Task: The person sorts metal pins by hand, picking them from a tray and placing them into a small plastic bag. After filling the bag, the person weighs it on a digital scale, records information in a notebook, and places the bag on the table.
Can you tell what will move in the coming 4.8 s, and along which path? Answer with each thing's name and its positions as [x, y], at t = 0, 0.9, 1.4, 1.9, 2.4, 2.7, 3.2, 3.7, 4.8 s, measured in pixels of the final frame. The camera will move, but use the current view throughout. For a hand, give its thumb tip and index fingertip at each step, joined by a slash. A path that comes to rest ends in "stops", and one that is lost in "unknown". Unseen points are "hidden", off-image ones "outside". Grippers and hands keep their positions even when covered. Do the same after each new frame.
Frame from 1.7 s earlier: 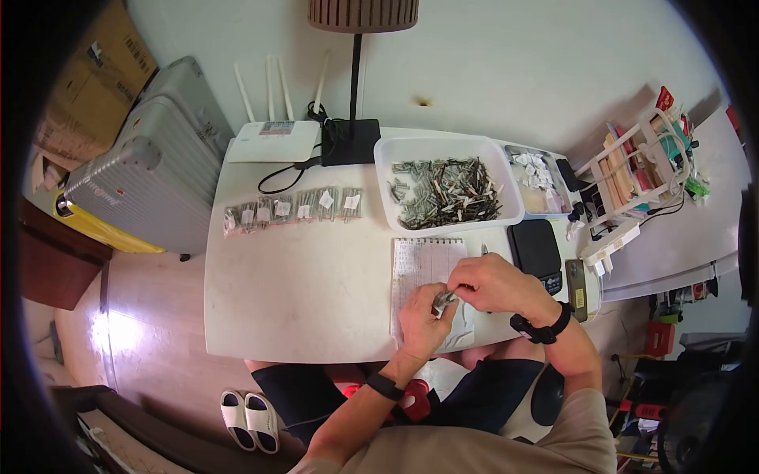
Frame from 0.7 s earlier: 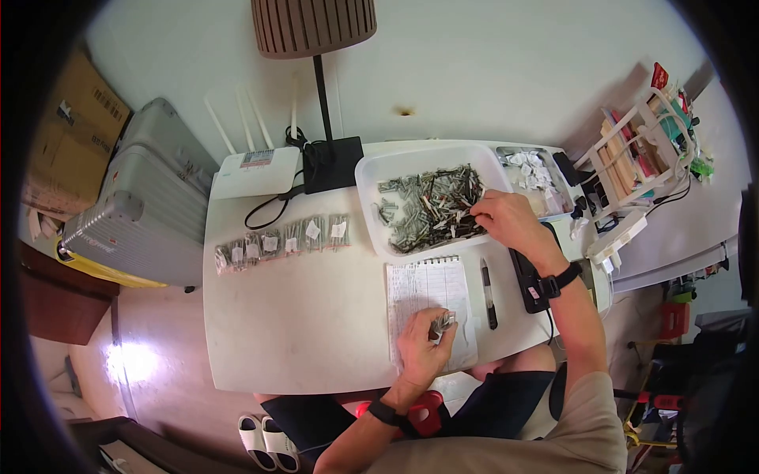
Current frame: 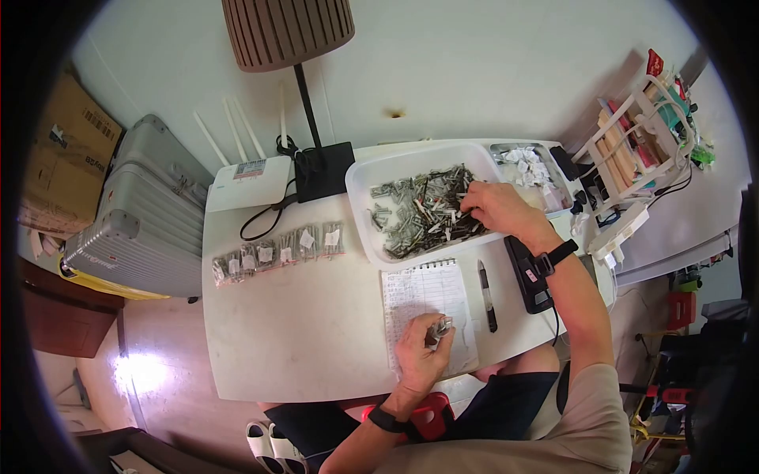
metal pin: hidden [473, 216] [458, 303] [459, 317] [450, 321] hidden hidden hidden hidden
right hand: [475, 213]/[469, 210] [488, 224]/[482, 222] [467, 313]/[465, 313] [459, 324]/[455, 308] [448, 325]/[445, 321] [448, 331]/[445, 324] [455, 324]/[454, 322] [446, 329]/[451, 323] [470, 200]/[464, 191]

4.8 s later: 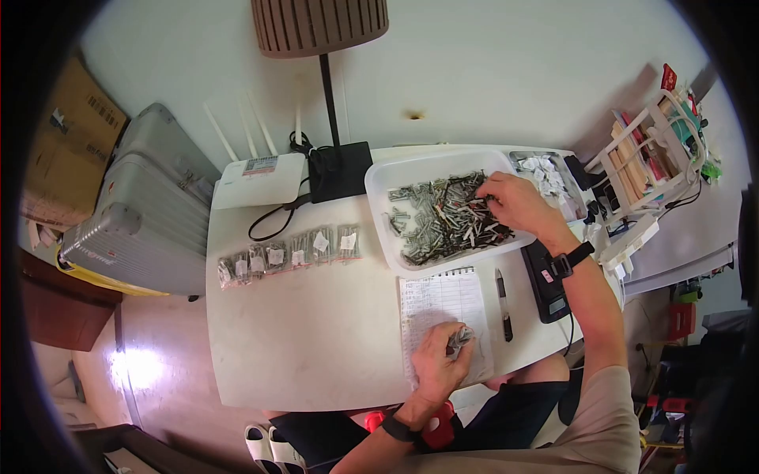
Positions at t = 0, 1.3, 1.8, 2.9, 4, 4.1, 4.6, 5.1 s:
metal pin: hidden [481, 291] [472, 328] hidden hidden hidden hidden hidden
metal pin: hidden hidden hidden hidden hidden hidden [494, 279] [464, 336]
right hand: [491, 207]/[484, 198] [487, 292]/[481, 286] [475, 335]/[470, 329] [487, 223]/[489, 221] [473, 209]/[473, 208] [472, 210]/[473, 207] [499, 277]/[499, 272] [466, 347]/[457, 334]

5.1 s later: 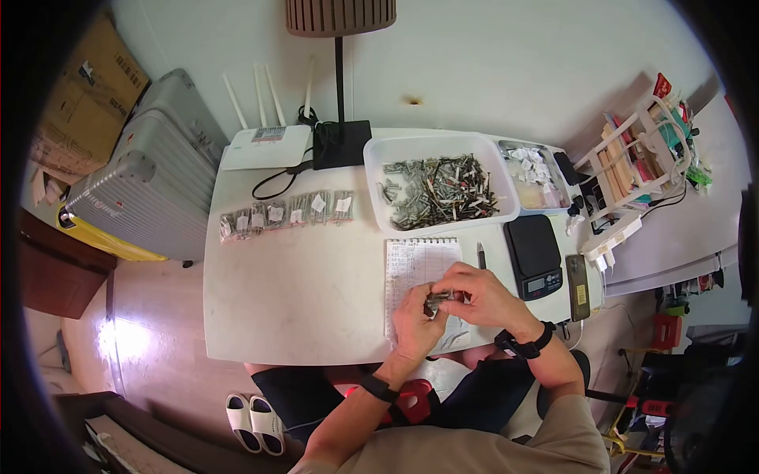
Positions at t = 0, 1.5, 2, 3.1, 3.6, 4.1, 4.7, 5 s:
small clear plastic bag of metal pins: [434, 303] [471, 325] [505, 359] [495, 378] [489, 381] [498, 385] [481, 384] [470, 379]
left hand: [445, 303]/[435, 288] [464, 332]/[472, 314] [498, 368]/[505, 360] [493, 388]/[493, 391] [479, 380]/[493, 372] [479, 371]/[495, 373] [470, 367]/[487, 378] [460, 347]/[484, 382]
right hand: [445, 306]/[437, 293] [481, 324]/[470, 305] [507, 375]/[508, 337] [496, 386]/[489, 370] [488, 388]/[493, 359] [496, 413]/[509, 344] [489, 400]/[493, 378] [486, 373]/[483, 361]

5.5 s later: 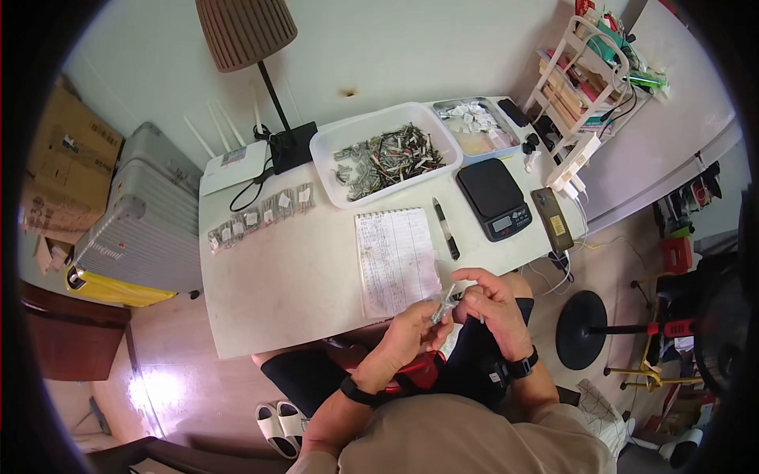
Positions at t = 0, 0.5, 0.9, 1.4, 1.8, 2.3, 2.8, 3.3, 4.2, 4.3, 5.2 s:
small clear plastic bag of metal pins: [447, 303] [435, 319] [449, 319] [446, 323] [437, 324] [435, 325] [441, 328] [442, 330] [435, 322] [434, 323] [441, 327]
metal pin: hidden hidden hidden hidden hidden hidden [472, 304] [483, 311] [453, 312] [455, 313] hidden
left hand: [434, 301]/[444, 322] [432, 313]/[449, 323] [442, 312]/[452, 310] [445, 315]/[451, 316] [439, 310]/[443, 319] [435, 308]/[440, 312] [430, 316]/[446, 313] [435, 332]/[446, 317] [434, 339]/[436, 306] [434, 339]/[436, 305] [438, 323]/[443, 300]
right hand: [470, 290]/[457, 274] [447, 311]/[438, 301] [455, 307]/[454, 308] [458, 311]/[457, 310] [449, 321]/[447, 317] [446, 321]/[437, 306] [483, 293]/[474, 282] [485, 294]/[473, 289] [464, 309]/[456, 308] [465, 310]/[456, 308] [446, 319]/[446, 308]

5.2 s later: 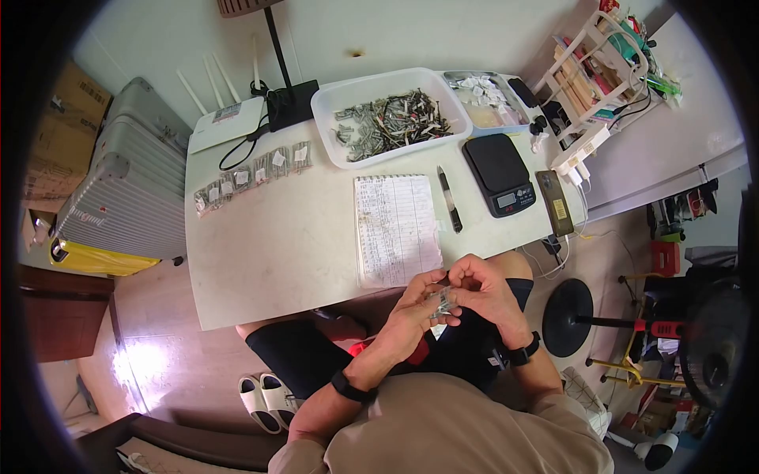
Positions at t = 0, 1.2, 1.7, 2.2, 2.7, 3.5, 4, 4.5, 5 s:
small clear plastic bag of metal pins: [444, 302] [416, 208] [419, 201] [419, 202] [420, 201] [418, 193] [417, 191] stops
metal pin: hidden hidden hidden hidden hidden [429, 107] [428, 176] [418, 180] hidden
left hand: [441, 297]/[446, 273] [414, 193]/[422, 189] [415, 192]/[423, 189] [415, 191]/[424, 188] [415, 192]/[425, 188] [414, 192]/[422, 179] [412, 195]/[421, 175] [408, 185]/[420, 176] [405, 186]/[412, 175]
right hand: [449, 294]/[449, 282] [446, 128]/[435, 119] [425, 129]/[411, 118] [434, 122]/[418, 118] [419, 123]/[410, 118] [428, 118]/[423, 110] [432, 180]/[426, 173] [424, 185]/[416, 176] [427, 118]/[421, 115]

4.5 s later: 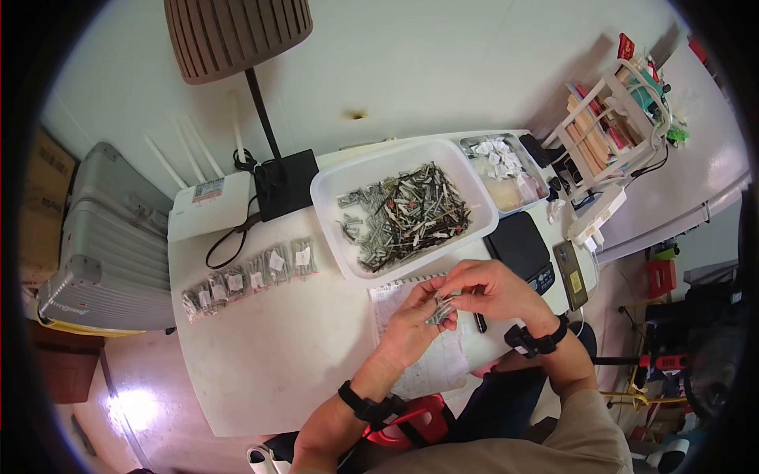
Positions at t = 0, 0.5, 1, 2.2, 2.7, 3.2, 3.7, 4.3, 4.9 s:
metal pin: hidden hidden [472, 223] [443, 294] [441, 294] hidden hidden hidden hidden
metal pin: hidden hidden hidden hidden hidden hidden hidden [451, 229] [447, 299]
right hand: [455, 303]/[446, 294] [445, 201]/[438, 197] [472, 240]/[465, 218] [451, 291]/[448, 284] [449, 292]/[444, 284] [446, 305]/[439, 293] [443, 204]/[437, 194] [463, 233]/[459, 229] [458, 299]/[453, 295]

